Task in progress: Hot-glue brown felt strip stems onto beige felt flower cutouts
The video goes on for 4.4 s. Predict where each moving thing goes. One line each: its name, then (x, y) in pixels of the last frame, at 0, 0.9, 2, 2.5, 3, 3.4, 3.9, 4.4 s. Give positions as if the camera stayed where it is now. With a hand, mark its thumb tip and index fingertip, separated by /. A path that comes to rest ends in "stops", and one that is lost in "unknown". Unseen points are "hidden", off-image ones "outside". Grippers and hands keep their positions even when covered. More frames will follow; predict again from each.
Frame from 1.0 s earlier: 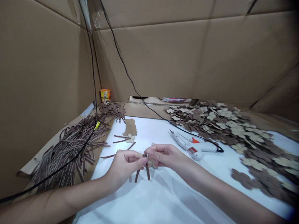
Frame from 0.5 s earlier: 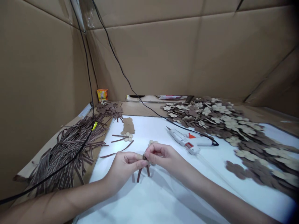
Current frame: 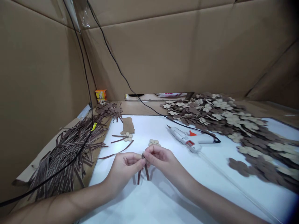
folded brown felt strip: (143, 166) (146, 170) (146, 172) (146, 168) (146, 167) (149, 161) (152, 157) (136, 151)
left hand: (147, 159)/(146, 166) (149, 163)/(148, 170) (151, 165)/(150, 172) (150, 161)/(150, 164) (153, 161)/(150, 168) (155, 159)/(152, 165) (155, 158)/(153, 164) (148, 147)/(142, 151)
right hand: (143, 152)/(145, 159) (147, 154)/(147, 168) (148, 156)/(148, 164) (148, 155)/(147, 160) (149, 153)/(148, 163) (153, 151)/(150, 161) (154, 150)/(152, 160) (162, 140)/(159, 134)

